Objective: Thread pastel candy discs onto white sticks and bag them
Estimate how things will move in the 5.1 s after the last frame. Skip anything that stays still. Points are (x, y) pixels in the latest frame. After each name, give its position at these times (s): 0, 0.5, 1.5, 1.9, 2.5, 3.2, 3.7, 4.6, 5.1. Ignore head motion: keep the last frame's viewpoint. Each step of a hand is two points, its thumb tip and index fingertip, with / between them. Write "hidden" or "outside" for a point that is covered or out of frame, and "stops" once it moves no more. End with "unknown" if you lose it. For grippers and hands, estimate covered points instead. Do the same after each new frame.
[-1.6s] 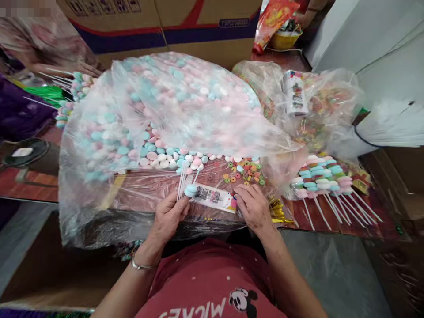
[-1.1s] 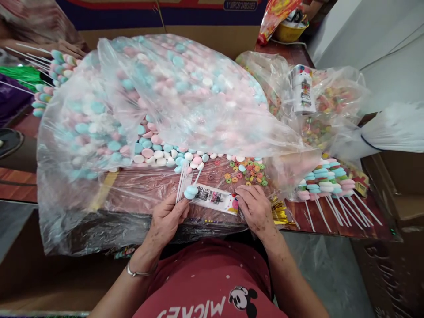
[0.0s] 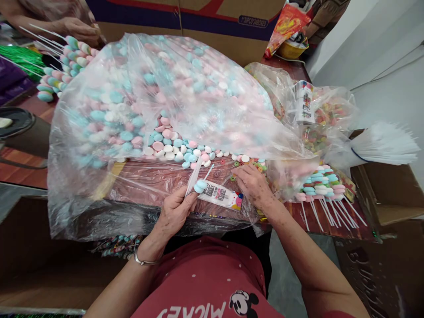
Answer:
candy skewer with blue end discs: (200, 185) (201, 185) (210, 190) (211, 191) (211, 191) (211, 193) (200, 182) stops
bunch of white sticks: (193, 179) (193, 179) (208, 180) (209, 181) (209, 181) (210, 183) (193, 175) stops
green candy ring: hidden hidden (228, 173) (227, 178) (226, 178) (216, 190) (202, 177) stops
left hand: (196, 193)/(193, 205) (196, 192)/(194, 204) (204, 196)/(200, 207) (204, 197)/(201, 207) (203, 197)/(199, 208) (203, 198)/(200, 207) (195, 191)/(194, 202) stops
right hand: (237, 175)/(229, 174) (234, 178)/(230, 179) (228, 174)/(231, 170) (228, 179)/(226, 175) (228, 179)/(226, 176) (218, 190)/(211, 189) (228, 162)/(218, 157) (231, 171)/(225, 157) (228, 161)/(222, 160)

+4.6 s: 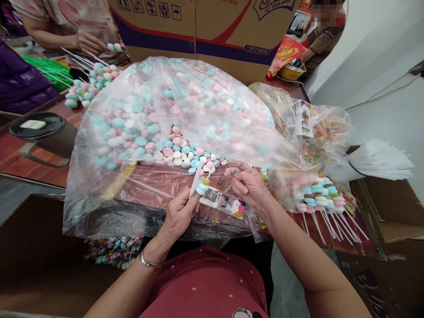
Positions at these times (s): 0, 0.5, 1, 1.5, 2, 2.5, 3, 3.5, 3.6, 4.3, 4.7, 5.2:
candy skewer with blue end discs: (203, 186) (204, 187) (203, 186) (203, 186) (204, 186) (204, 186) (204, 187) (206, 188) (208, 189) stops
bunch of white sticks: (196, 179) (197, 180) (195, 180) (195, 180) (196, 180) (197, 181) (196, 182) (199, 181) (202, 182) (210, 183) stops
green candy ring: (206, 182) (207, 182) (205, 181) (205, 181) (206, 181) (207, 182) (206, 181) (209, 183) (211, 184) (215, 187) stops
pink and white candy discs: hidden hidden hidden (222, 176) (222, 176) (219, 177) (218, 178) (220, 175) (228, 171) (230, 173) (228, 175) (222, 177)
right hand: (235, 178)/(229, 165) (231, 169)/(225, 168) (209, 172)/(210, 164) (232, 176)/(225, 174) (231, 175)/(223, 173) (223, 175)/(216, 175) (219, 179)/(217, 178) (222, 176)/(218, 176) (224, 172)/(223, 170) (228, 175)/(231, 169) (226, 177)/(225, 174) (222, 180)/(215, 173)

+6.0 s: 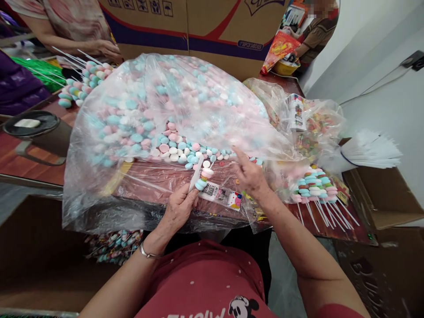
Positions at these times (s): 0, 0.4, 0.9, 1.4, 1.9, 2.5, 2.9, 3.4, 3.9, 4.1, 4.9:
candy skewer with blue end discs: (203, 179) (202, 177) (204, 180) (210, 183) (211, 184) (209, 187) (197, 176) stops
bunch of white sticks: (196, 174) (193, 175) (196, 174) (204, 176) (208, 177) (206, 178) (187, 172) (185, 171) (185, 169) (185, 170) (187, 172)
green candy ring: (203, 179) (202, 178) (204, 180) (210, 183) (211, 184) (209, 187) (197, 179) stops
pink and white candy discs: (207, 174) (204, 171) (208, 174) (214, 177) (216, 179) (212, 184) (199, 172) stops
orange candy ring: hidden hidden hidden (233, 172) (225, 170) (216, 181) (201, 164) stops
right hand: (231, 165)/(227, 151) (239, 182)/(238, 183) (245, 177)/(242, 178) (233, 173)/(229, 173) (224, 171)/(223, 167) (216, 184)/(210, 181) (215, 159)/(211, 157) (213, 161)/(208, 159) (206, 169)/(206, 169) (217, 175)/(216, 178) (212, 172)/(210, 173)

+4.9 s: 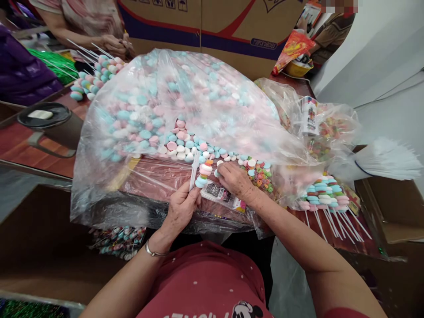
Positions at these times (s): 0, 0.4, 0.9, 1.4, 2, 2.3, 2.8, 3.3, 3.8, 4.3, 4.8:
candy skewer with blue end discs: (205, 173) (210, 174) (219, 180) (220, 178) (220, 179) (219, 179) (216, 178) (216, 182) (246, 199) (362, 195) (353, 193)
bunch of white sticks: (194, 171) (200, 173) (211, 177) (212, 176) (211, 177) (210, 177) (206, 173) (204, 175) (220, 189) (220, 179) (200, 178)
green candy ring: (203, 177) (207, 179) (215, 184) (215, 184) (215, 184) (214, 184) (211, 183) (211, 184) hidden hidden hidden
pink and white candy discs: (205, 170) (210, 173) (219, 180) (219, 179) (219, 179) (218, 179) (215, 177) (215, 181) (240, 196) hidden hidden
orange candy ring: (209, 163) (214, 166) (225, 173) (224, 172) (223, 173) (222, 173) (219, 174) (220, 176) (244, 190) hidden hidden
white and blue candy discs: (217, 172) (221, 164) (232, 164) (231, 166) (229, 167) (226, 169) (222, 169) (222, 174) (251, 186) (363, 182) hidden
left hand: (199, 187)/(198, 197) (201, 189)/(200, 200) (207, 192)/(207, 200) (207, 192)/(202, 204) (208, 192)/(202, 205) (207, 192)/(202, 205) (205, 191)/(200, 203) (204, 191)/(199, 203) (225, 209)/(221, 212) (223, 198)/(218, 193) (206, 186)/(204, 188)
right hand: (218, 172)/(216, 173) (212, 176)/(214, 175) (232, 165)/(236, 162) (232, 167)/(235, 163) (231, 169)/(231, 166) (228, 171)/(225, 166) (224, 177)/(216, 167) (223, 181)/(215, 171) (233, 208)/(233, 188) (357, 198)/(353, 189) (324, 193)/(329, 177)

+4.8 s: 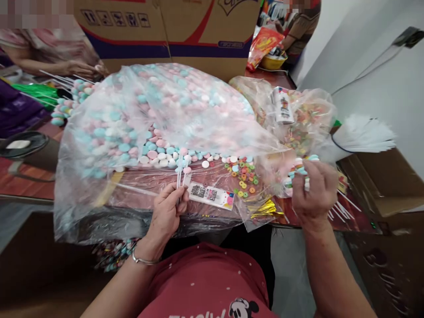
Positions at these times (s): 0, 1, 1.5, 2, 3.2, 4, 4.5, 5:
candy skewer with blue end discs: (332, 172) (316, 170) stops
bunch of white sticks: (180, 180) (177, 175) (177, 175) (180, 173) (182, 174) (182, 173) (198, 173) (205, 173)
white candy discs: hidden (205, 163) (205, 163) (204, 169) (202, 173) (203, 173) (212, 167) (220, 164)
left hand: (186, 187)/(186, 189) (182, 182)/(183, 185) (180, 181)/(183, 185) (182, 183)/(185, 189) (183, 184)/(185, 191) (184, 184)/(184, 194) (193, 189)/(195, 195) (197, 191)/(198, 198)
right hand: (299, 176)/(300, 160) (218, 164)/(212, 164) (211, 160)/(211, 163) (209, 172)/(203, 173) (205, 174)/(199, 176) (205, 173)/(202, 174) (211, 169)/(209, 168) (220, 164)/(222, 162)

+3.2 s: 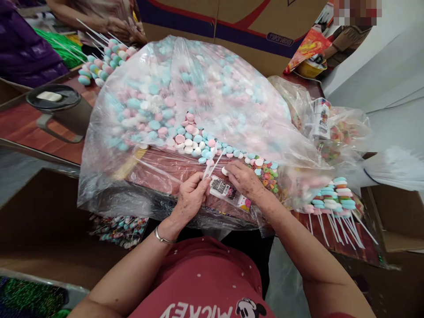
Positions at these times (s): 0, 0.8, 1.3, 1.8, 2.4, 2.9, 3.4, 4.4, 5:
bunch of white sticks: (209, 168) (210, 167) (226, 170) (232, 172) (230, 174) (230, 171) (222, 168) (214, 165) (215, 164)
white stick with white candy discs: hidden hidden (228, 175) (235, 177) (233, 177) (231, 177) (227, 173) (220, 170) (219, 171)
white candy discs: (225, 170) (225, 170) (237, 166) (250, 166) (247, 168) (242, 170) (219, 179) (217, 173) (217, 173)
left hand: (209, 178)/(209, 186) (210, 178)/(208, 188) (218, 186)/(218, 192) (222, 188)/(220, 195) (221, 187)/(221, 192) (220, 187)/(220, 193) (218, 185)/(219, 189) (214, 182)/(212, 191) (213, 181)/(210, 192)
right hand: (228, 172)/(221, 172) (227, 170)/(223, 171) (235, 169)/(233, 166) (251, 167)/(252, 164) (246, 171)/(245, 165) (244, 175)/(237, 164) (221, 184)/(216, 169) (242, 160)/(237, 154) (237, 187)/(234, 189)

